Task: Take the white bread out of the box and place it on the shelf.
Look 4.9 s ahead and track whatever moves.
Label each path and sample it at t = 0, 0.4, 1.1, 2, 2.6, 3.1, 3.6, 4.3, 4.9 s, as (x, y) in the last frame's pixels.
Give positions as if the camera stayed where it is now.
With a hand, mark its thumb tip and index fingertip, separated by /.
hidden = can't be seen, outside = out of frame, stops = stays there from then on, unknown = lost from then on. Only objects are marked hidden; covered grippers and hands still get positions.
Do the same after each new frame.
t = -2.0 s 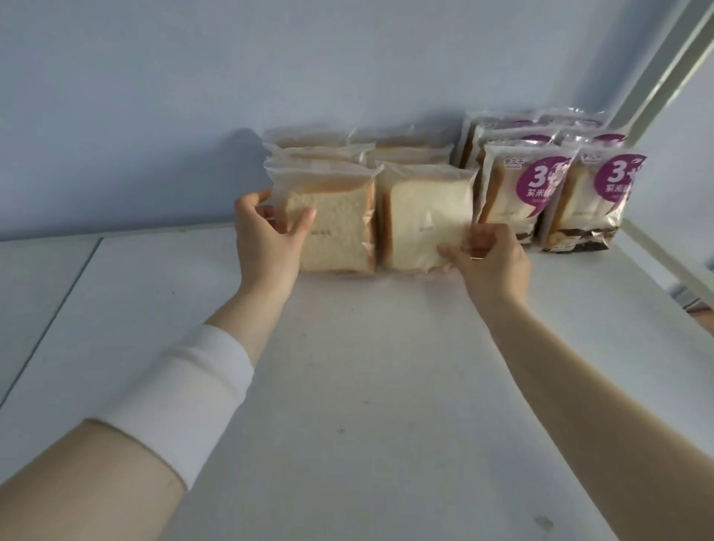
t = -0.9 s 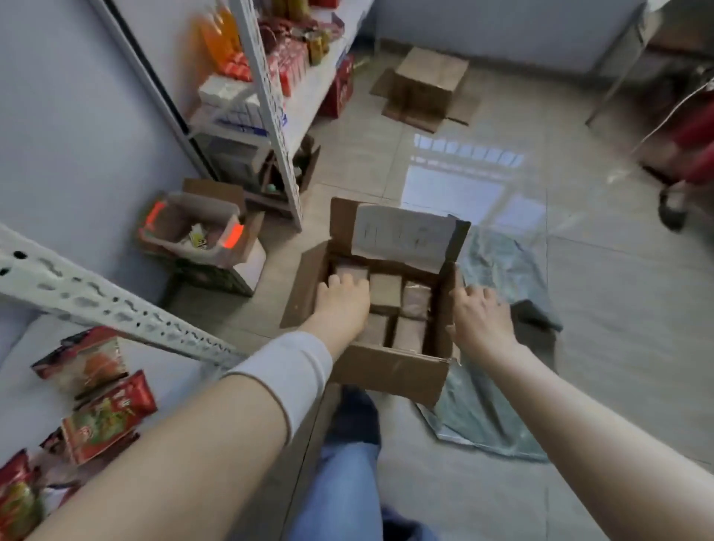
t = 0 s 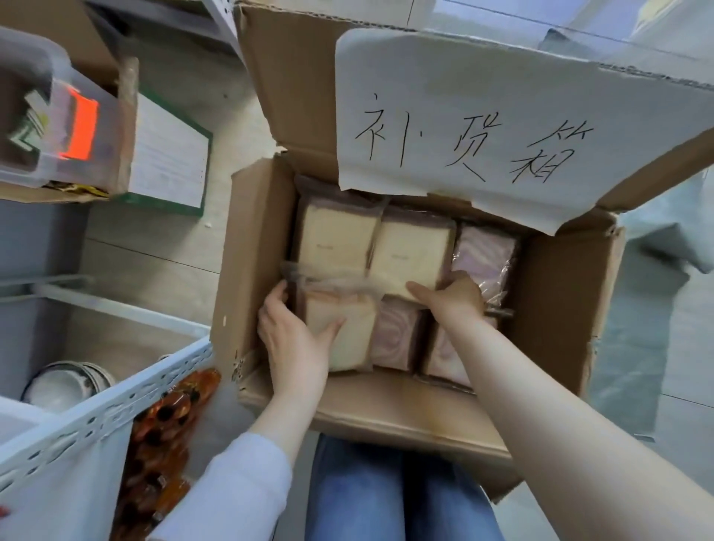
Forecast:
packaged white bread: (338, 326) (388, 335) hidden hidden hidden hidden hidden hidden hidden
packaged white bread: (409, 254) (475, 285) hidden hidden hidden hidden hidden hidden hidden
packaged white bread: (335, 238) (335, 238) (335, 238) (335, 238) (335, 238) (335, 238) (335, 238) (346, 243) (307, 292)
packaged white bread: hidden (304, 320) hidden hidden hidden hidden hidden (323, 322) (444, 379)
left hand: (344, 319)/(286, 283) (385, 323)/(346, 294) unknown
right hand: (406, 283)/(436, 281) (467, 303)/(499, 300) unknown

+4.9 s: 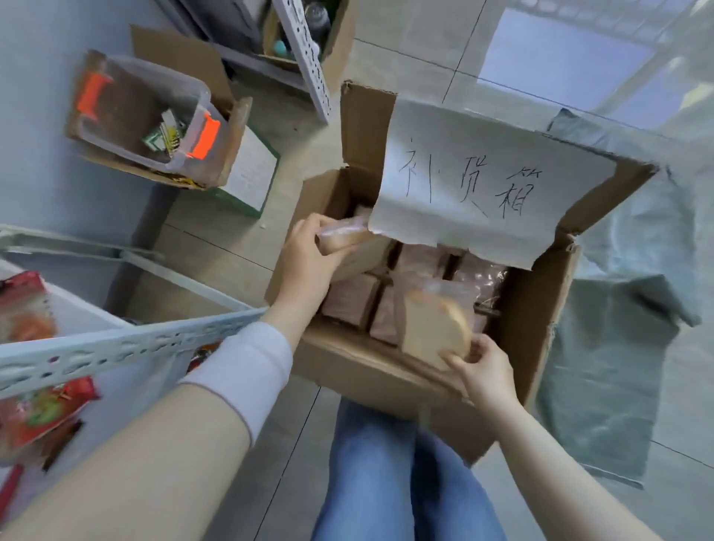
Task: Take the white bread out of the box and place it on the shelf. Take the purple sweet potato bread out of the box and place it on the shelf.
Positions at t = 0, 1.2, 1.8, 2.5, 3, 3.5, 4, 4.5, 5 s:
packaged purple sweet potato bread: (387, 316) (387, 316) (387, 316) (387, 316) (387, 316) (387, 316) (410, 318) (397, 318) hidden
packaged purple sweet potato bread: (456, 335) (456, 335) (456, 335) (456, 335) (456, 335) (456, 335) (457, 335) (481, 354) hidden

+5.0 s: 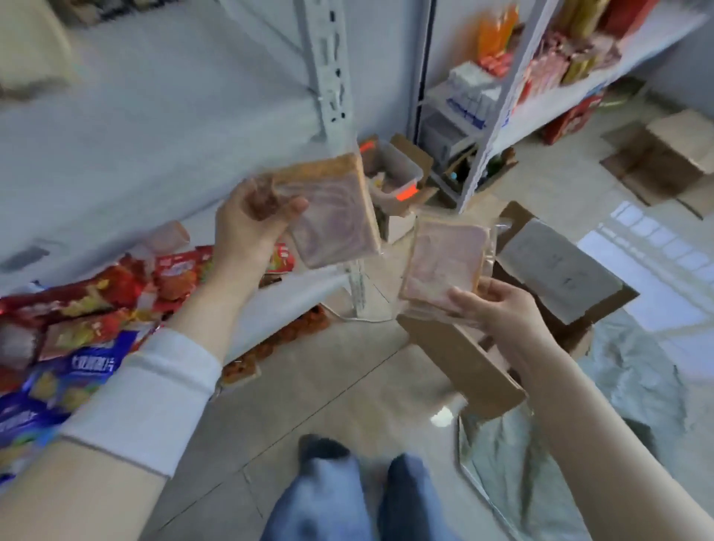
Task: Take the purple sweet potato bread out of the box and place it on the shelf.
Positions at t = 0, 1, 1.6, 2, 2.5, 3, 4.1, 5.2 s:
packaged purple sweet potato bread: (329, 214) outside outside outside stops
packaged purple sweet potato bread: (446, 265) outside outside outside stops
packaged purple sweet potato bread: (494, 300) (494, 300) (494, 300) (494, 300) (494, 300) (494, 300) (500, 307) (496, 272)
left hand: (310, 200)/(285, 187) outside outside outside outside (365, 322)/(380, 285) (503, 301)/(492, 285) (494, 262)/(485, 255)
right hand: (447, 291)/(450, 286) outside outside outside outside (454, 367)/(462, 331) (518, 340)/(531, 358) (520, 343)/(529, 351)

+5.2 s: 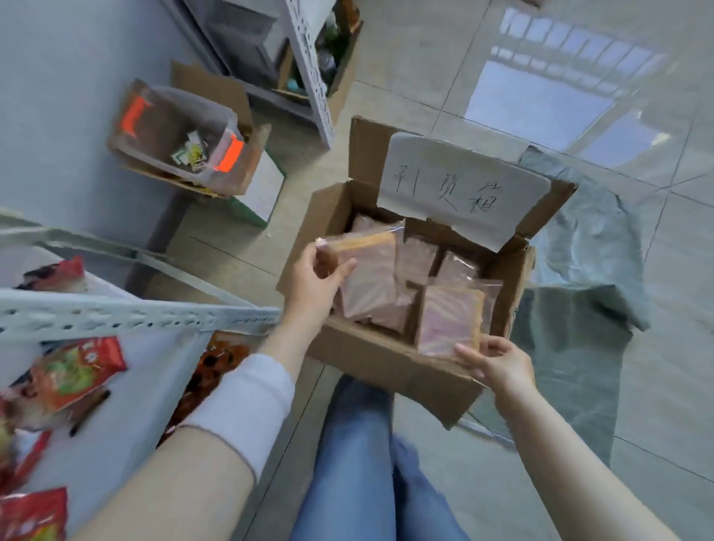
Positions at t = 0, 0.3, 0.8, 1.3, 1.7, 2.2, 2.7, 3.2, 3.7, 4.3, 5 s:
packaged purple sweet potato bread: (367, 271) outside hidden hidden hidden hidden hidden hidden hidden hidden hidden
packaged purple sweet potato bread: (452, 320) (316, 470) hidden hidden hidden hidden hidden hidden hidden hidden hidden
packaged purple sweet potato bread: (366, 225) (366, 225) (366, 225) (366, 225) (366, 225) (366, 225) (366, 225) (366, 225) (366, 225) (371, 240) (368, 245)
packaged purple sweet potato bread: (353, 276) (353, 276) (353, 276) (353, 276) (353, 276) (353, 276) (353, 276) (353, 276) (354, 283) (356, 292) (423, 308)
left hand: (356, 259)/(339, 251) outside unknown
right hand: (447, 345)/(464, 341) (349, 495)/(368, 440) unknown

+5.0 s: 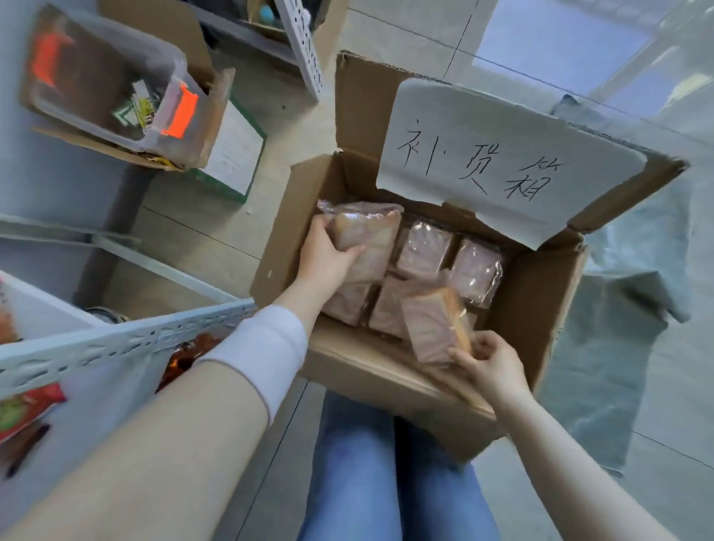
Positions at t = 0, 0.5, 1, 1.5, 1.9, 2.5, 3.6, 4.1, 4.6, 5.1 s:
packaged purple sweet potato bread: (364, 242) outside hidden hidden hidden hidden hidden hidden hidden hidden
packaged purple sweet potato bread: (435, 325) outside hidden hidden hidden hidden hidden hidden hidden hidden
right hand: (444, 349)/(460, 342) outside unknown

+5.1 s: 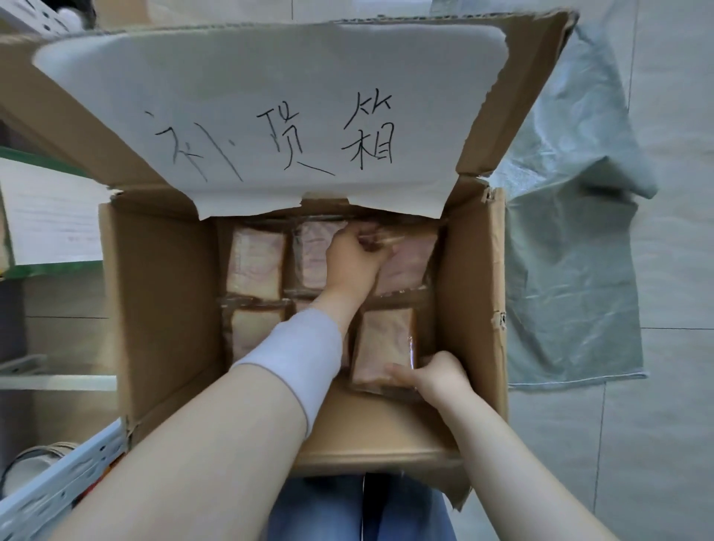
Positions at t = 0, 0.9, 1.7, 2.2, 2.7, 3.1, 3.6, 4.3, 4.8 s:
packaged purple sweet potato bread: (316, 254) (316, 254) (316, 254) (316, 254) (316, 254) (316, 254) (316, 254) (316, 254) (335, 254)
packaged purple sweet potato bread: (321, 325) (321, 325) (321, 325) (321, 325) (321, 325) (321, 325) (321, 325) (321, 325) (336, 334)

